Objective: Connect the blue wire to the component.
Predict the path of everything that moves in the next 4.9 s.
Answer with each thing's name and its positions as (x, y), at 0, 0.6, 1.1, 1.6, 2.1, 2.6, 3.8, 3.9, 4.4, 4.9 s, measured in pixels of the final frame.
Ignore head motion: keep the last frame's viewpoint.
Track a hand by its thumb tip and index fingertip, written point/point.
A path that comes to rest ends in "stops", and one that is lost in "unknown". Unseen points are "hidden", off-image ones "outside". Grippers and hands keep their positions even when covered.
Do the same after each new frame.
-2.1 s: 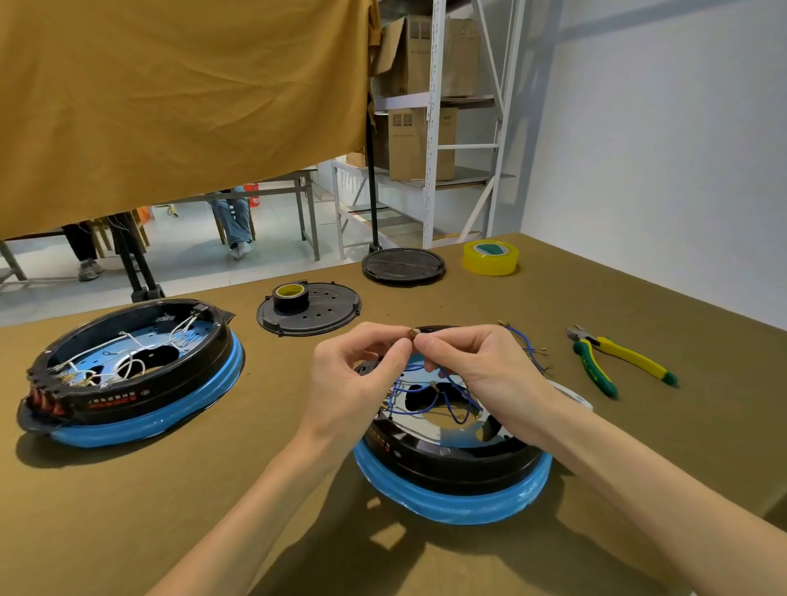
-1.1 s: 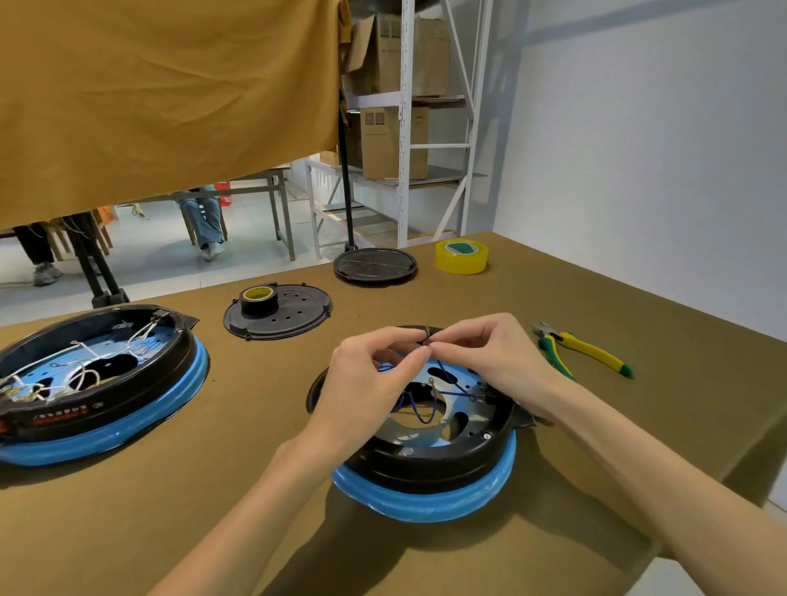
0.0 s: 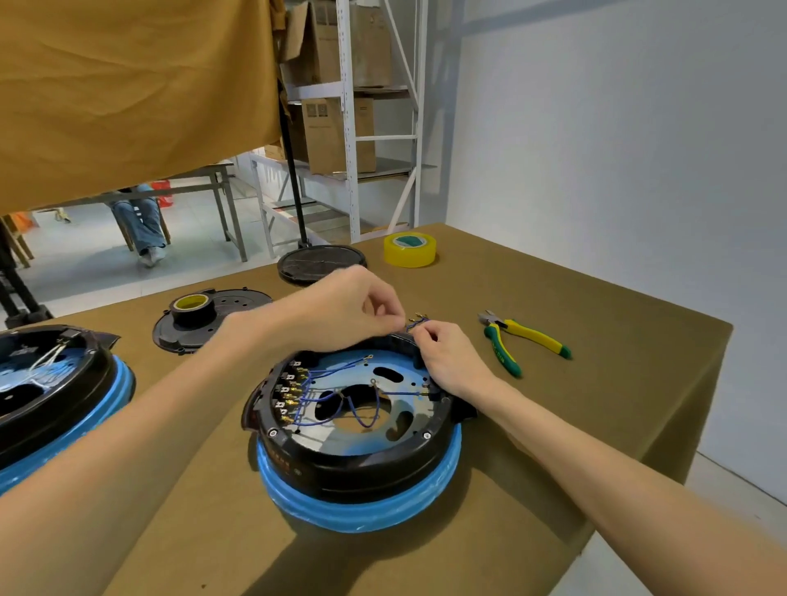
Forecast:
blue wire with brass terminals: (344, 366) (417, 387) (419, 390) (420, 385) (416, 387) (369, 385) stops
left hand: (405, 318)/(404, 329) (416, 380)/(421, 384) (426, 383)/(421, 387) (420, 382)/(423, 385) (420, 381)/(423, 384) (400, 362)/(405, 365) (286, 362)/(299, 330) stops
right hand: (417, 325)/(419, 353) (415, 325)/(414, 355) (416, 324)/(411, 350) (415, 324)/(414, 351) (416, 324)/(410, 349) (414, 324)/(422, 353) (439, 303)/(439, 304) (437, 301)/(437, 301) (440, 300)/(439, 302) (425, 303)/(436, 290)

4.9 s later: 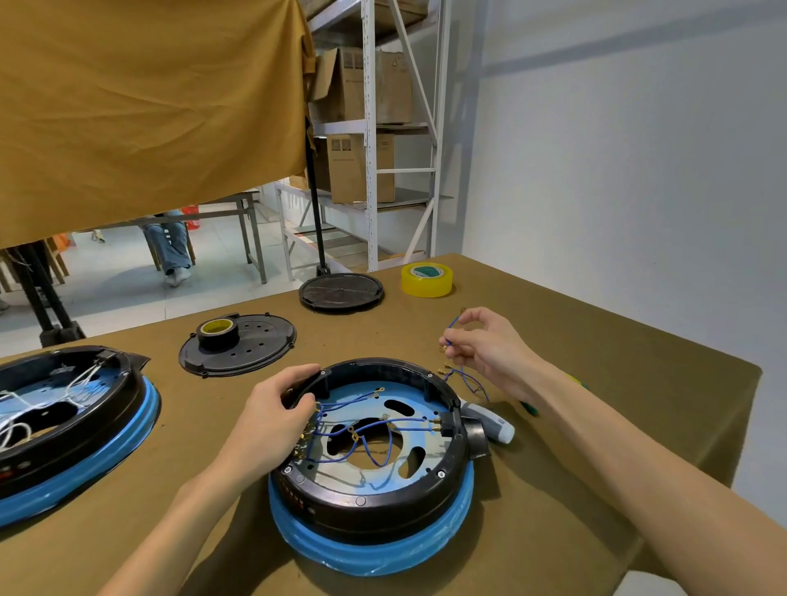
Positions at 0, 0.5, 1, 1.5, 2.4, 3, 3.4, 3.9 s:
round black and blue appliance base: (371, 463) (374, 469) (374, 469) (374, 469) (365, 492) stops
blue wire with brass terminals: (451, 327) (377, 348) (372, 369) (366, 404) (386, 443) (393, 453) stops
left hand: (310, 391)/(321, 360) (362, 373)/(367, 352) (362, 360)/(363, 343) (371, 373)/(378, 352) (398, 412)/(398, 422) (411, 411)/(420, 419) stops
right hand: (443, 337)/(454, 324) (378, 341)/(392, 336) (379, 376)/(380, 378) (427, 343)/(423, 350) (395, 357)/(382, 375) stops

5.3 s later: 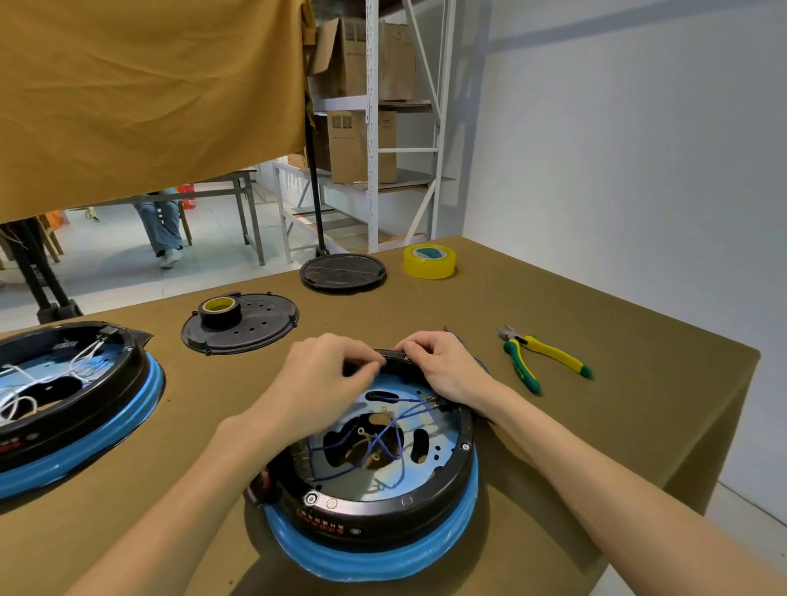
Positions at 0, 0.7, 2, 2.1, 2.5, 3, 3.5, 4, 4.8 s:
round black and blue appliance base: (370, 465) (369, 456) (367, 462) (368, 462) (369, 463) (369, 463) (373, 464) (388, 471) (391, 474)
blue wire with brass terminals: hidden (453, 341) (441, 341) (435, 332) (395, 327) (363, 350) (355, 357) (333, 439) (317, 333)
left hand: (378, 362)/(390, 359) (313, 363)/(337, 346) (313, 364)/(334, 345) (314, 365)/(335, 346) (329, 327)/(342, 323) (349, 334)/(352, 336) (295, 382)/(301, 363) (302, 374)/(320, 368) (290, 396)/(310, 377)
right hand: (409, 340)/(396, 356) (464, 349)/(457, 348) (455, 346)/(458, 355) (445, 337)/(443, 347) (411, 329)/(408, 347) (370, 358)/(366, 361) (351, 352)/(350, 364) (329, 423)/(334, 428) (308, 331)/(306, 344)

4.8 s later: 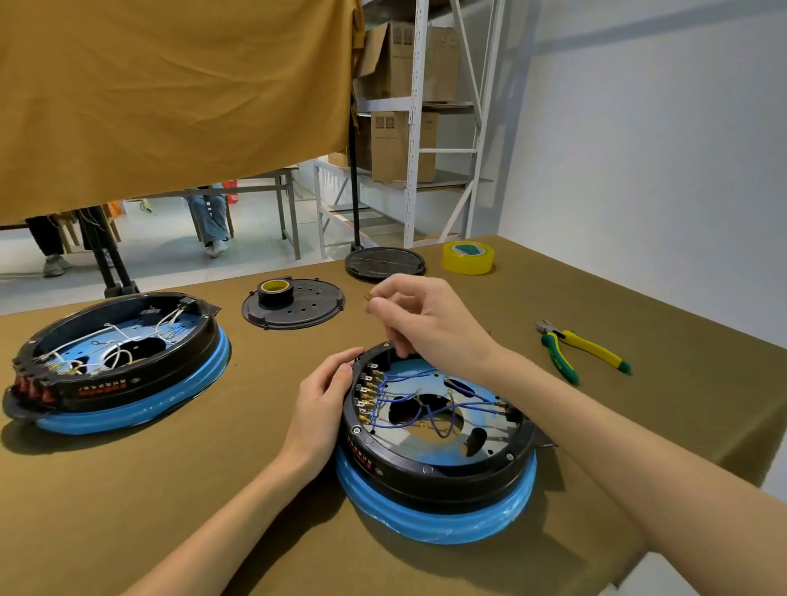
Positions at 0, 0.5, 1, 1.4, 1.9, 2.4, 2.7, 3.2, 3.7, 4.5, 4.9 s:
blue wire with brass terminals: (381, 304) (396, 420) (422, 417) (424, 413) (426, 422) (375, 420) (373, 420) (419, 411) (429, 411) (432, 406) (435, 400)
left hand: (347, 364)/(364, 349) (340, 358)/(363, 345) (339, 364)/(348, 339) (341, 368)/(347, 338) (342, 370)/(347, 342) (344, 366)/(350, 343) (346, 368)/(353, 345) (427, 408)/(435, 386) (415, 394)/(423, 371) (423, 414)/(435, 412) (426, 410)/(440, 392)
right hand: (374, 302)/(371, 313) (384, 403)/(385, 425) (380, 410)/(381, 427) (375, 409)/(374, 424) (371, 411)/(373, 427) (372, 406)/(374, 414) (372, 402)/(370, 410) (450, 346)/(447, 356) (448, 375)/(449, 397) (439, 383)/(438, 388) (453, 366)/(445, 362)

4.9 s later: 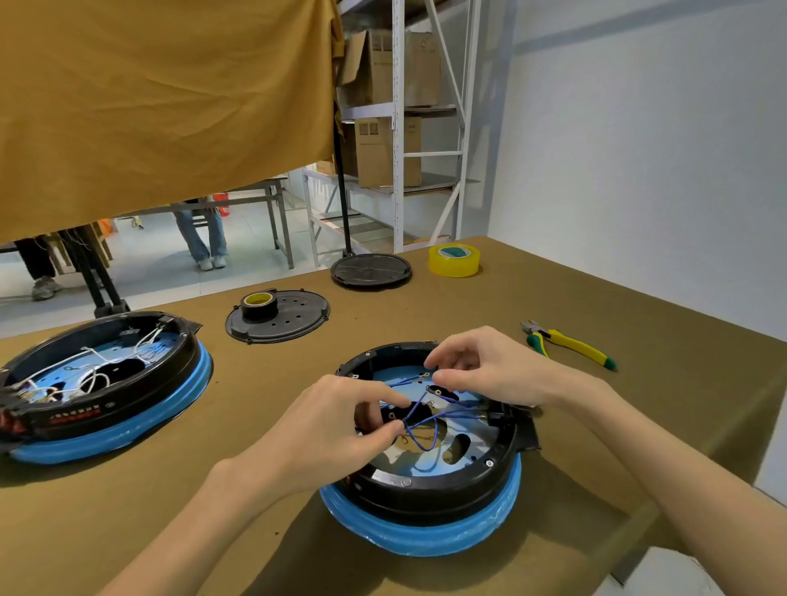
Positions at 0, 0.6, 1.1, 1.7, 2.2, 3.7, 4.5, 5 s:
blue wire with brass terminals: (412, 409) (415, 406) (416, 407) (414, 422) (404, 428) stops
blue wire with brass terminals: (468, 345) (468, 345) (468, 345) (468, 345) (468, 345) (401, 348) (391, 343) (393, 347)
left hand: (403, 420)/(417, 401) (401, 417)/(420, 407) (403, 420)/(438, 382) (400, 435)/(445, 393) (377, 366)/(394, 370) (375, 337)/(380, 331) (362, 338)/(367, 326) (377, 369)/(382, 357)
right hand: (432, 373)/(423, 369) (433, 388)/(427, 388) (434, 387)/(431, 389) (432, 395)/(430, 405) (463, 318)/(455, 316) (385, 370)/(377, 349) (436, 335)/(415, 341) (389, 317)/(384, 337)

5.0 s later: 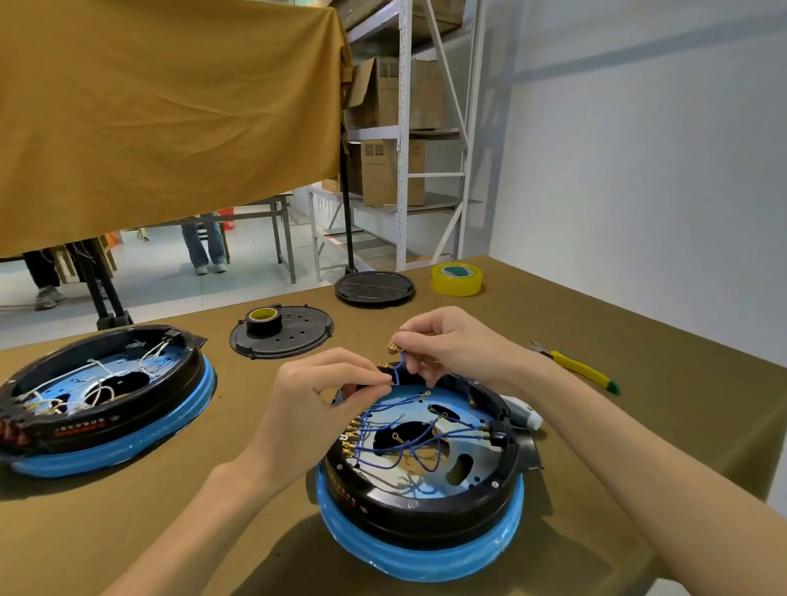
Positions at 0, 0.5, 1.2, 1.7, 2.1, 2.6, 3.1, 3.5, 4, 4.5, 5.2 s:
blue wire with brass terminals: (400, 367) (415, 398) (413, 398) (416, 401) (416, 402) (385, 427) (379, 427) (378, 428) (377, 430) (375, 431) (368, 431)
left hand: (383, 388)/(389, 377) (341, 384)/(352, 370) (346, 402)/(344, 375) (341, 405)/(341, 378) (341, 405)/(342, 377) (338, 403)/(341, 375) (337, 400)/(339, 374) stops
right hand: (395, 337)/(390, 356) (377, 393)/(377, 406) (369, 396)/(371, 407) (371, 397)/(372, 408) (371, 396)/(370, 408) (359, 397)/(368, 412) (370, 396)/(372, 399) (366, 397)/(367, 402) (360, 409)/(363, 410) (362, 408)/(365, 411) (356, 409)/(357, 411)

